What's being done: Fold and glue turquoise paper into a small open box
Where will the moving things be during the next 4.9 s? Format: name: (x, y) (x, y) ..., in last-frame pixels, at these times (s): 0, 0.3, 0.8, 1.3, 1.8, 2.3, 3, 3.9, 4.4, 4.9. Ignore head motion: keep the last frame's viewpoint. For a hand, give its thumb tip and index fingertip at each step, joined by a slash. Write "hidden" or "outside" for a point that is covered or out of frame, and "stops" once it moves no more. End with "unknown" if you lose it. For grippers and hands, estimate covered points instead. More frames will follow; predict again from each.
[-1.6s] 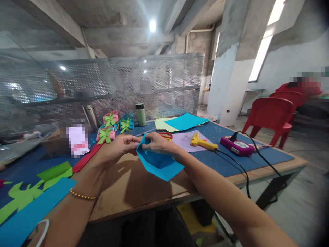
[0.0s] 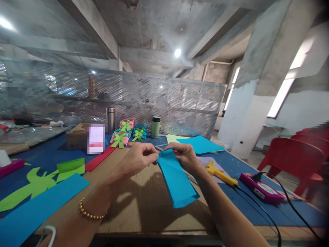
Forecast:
turquoise folded paper box: (177, 178) (178, 180) (177, 187) (178, 192) (176, 188) (178, 185) (175, 187) (166, 203) (155, 202) (165, 182)
left hand: (160, 155)/(159, 160) (164, 153)/(161, 157) (164, 153)/(159, 158) (164, 154)/(159, 159) (152, 140)/(150, 149) (158, 158)/(154, 162) (158, 156)/(155, 160) (152, 168)/(151, 169) (155, 176)/(151, 178) (155, 165)/(147, 162)
right hand: (165, 153)/(163, 154) (164, 154)/(162, 156) (161, 158)/(162, 161) (158, 162)/(162, 167) (160, 157)/(163, 161) (164, 155)/(165, 159) (162, 156)/(166, 161) (157, 175)/(161, 177) (159, 172)/(159, 175) (166, 149)/(167, 158)

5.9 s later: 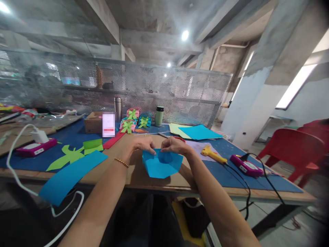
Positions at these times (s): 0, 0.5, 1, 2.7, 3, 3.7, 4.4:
turquoise folded paper box: (162, 163) (157, 167) (162, 161) (159, 128) (154, 131) (161, 137) (158, 139)
yellow hot glue gun: (211, 153) (211, 153) (211, 153) (211, 153) (211, 154) (210, 149) (171, 133)
left hand: (156, 155)/(150, 154) (159, 155)/(151, 154) (160, 150)/(150, 149) (155, 128)/(154, 127) (157, 130)/(153, 132) (154, 130)/(151, 132) (152, 129)/(150, 132)
right hand: (161, 153)/(163, 153) (163, 153)/(166, 154) (166, 141)/(170, 148) (198, 127)/(191, 129) (220, 157)/(220, 158) (215, 153)/(215, 154) (172, 137)/(172, 146)

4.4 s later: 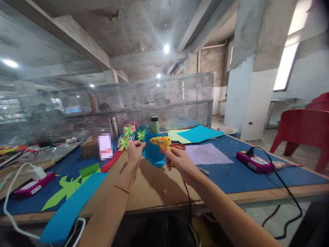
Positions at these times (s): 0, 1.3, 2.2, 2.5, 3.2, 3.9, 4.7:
turquoise folded paper box: (154, 151) (155, 145) stops
right hand: (162, 148)/(165, 157) (168, 143)/(165, 152) (167, 144)/(166, 154) stops

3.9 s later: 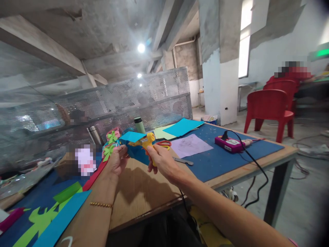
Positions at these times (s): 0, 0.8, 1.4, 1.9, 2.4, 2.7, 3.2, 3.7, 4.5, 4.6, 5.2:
turquoise folded paper box: (135, 146) (135, 146) (135, 147) (134, 147) (140, 150) (139, 150) (140, 151) (143, 152) (151, 175) (150, 180) (149, 188)
yellow hot glue gun: (148, 142) (147, 142) (146, 142) (147, 140) (158, 134) (165, 130) (194, 134) (192, 144) (196, 145) stops
left hand: (130, 146)/(128, 146) (129, 146)/(126, 147) (129, 147)/(125, 150) (128, 144)/(126, 147) (127, 146)/(125, 149) (127, 146)/(126, 149) (131, 149)/(129, 151) (133, 146)/(131, 149) (144, 158)/(142, 158) (144, 161)/(142, 161) (145, 171)/(145, 170)
right hand: (145, 145)/(148, 156) (148, 147)/(150, 158) (146, 147)/(150, 158) (148, 145)/(151, 156) (158, 139)/(159, 149) (167, 134)/(166, 144) (196, 137)/(199, 141) (189, 143)/(188, 141) (143, 143)/(146, 151) (142, 148)/(147, 154) (150, 165)/(153, 165)

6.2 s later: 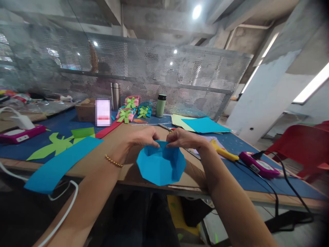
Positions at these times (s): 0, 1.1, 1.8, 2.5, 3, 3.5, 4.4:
turquoise folded paper box: (161, 164) (164, 164) (164, 141) (164, 151) (163, 155) (161, 157) (162, 162)
left hand: (159, 147)/(154, 147) (158, 145)/(152, 142) (156, 138)/(152, 138) (163, 131)/(156, 135) (152, 145)/(154, 145) (161, 136)/(155, 140) (155, 153)/(155, 147)
right hand: (167, 148)/(170, 149) (165, 144)/(175, 144) (177, 138)/(171, 134) (169, 139)/(163, 138) (168, 136)/(164, 136) (183, 149)/(178, 142) (173, 155)/(173, 162)

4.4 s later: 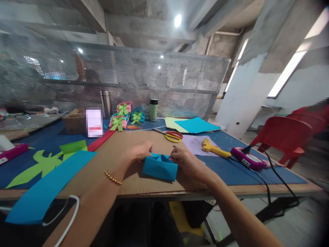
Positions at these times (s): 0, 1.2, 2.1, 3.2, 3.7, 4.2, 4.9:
turquoise folded paper box: (160, 167) (157, 161) (157, 163) (161, 166) stops
left hand: (152, 159)/(152, 153) (152, 148)/(155, 141) (160, 145)/(155, 146) (160, 144)/(155, 146) (159, 143)/(156, 145) (157, 143)/(155, 144) (160, 140)/(154, 145)
right hand: (171, 160)/(171, 166) (162, 143)/(154, 146) (161, 138)/(162, 143) (159, 144)/(161, 142) (160, 142)/(158, 142) (159, 143)/(158, 145) (161, 140)/(160, 142)

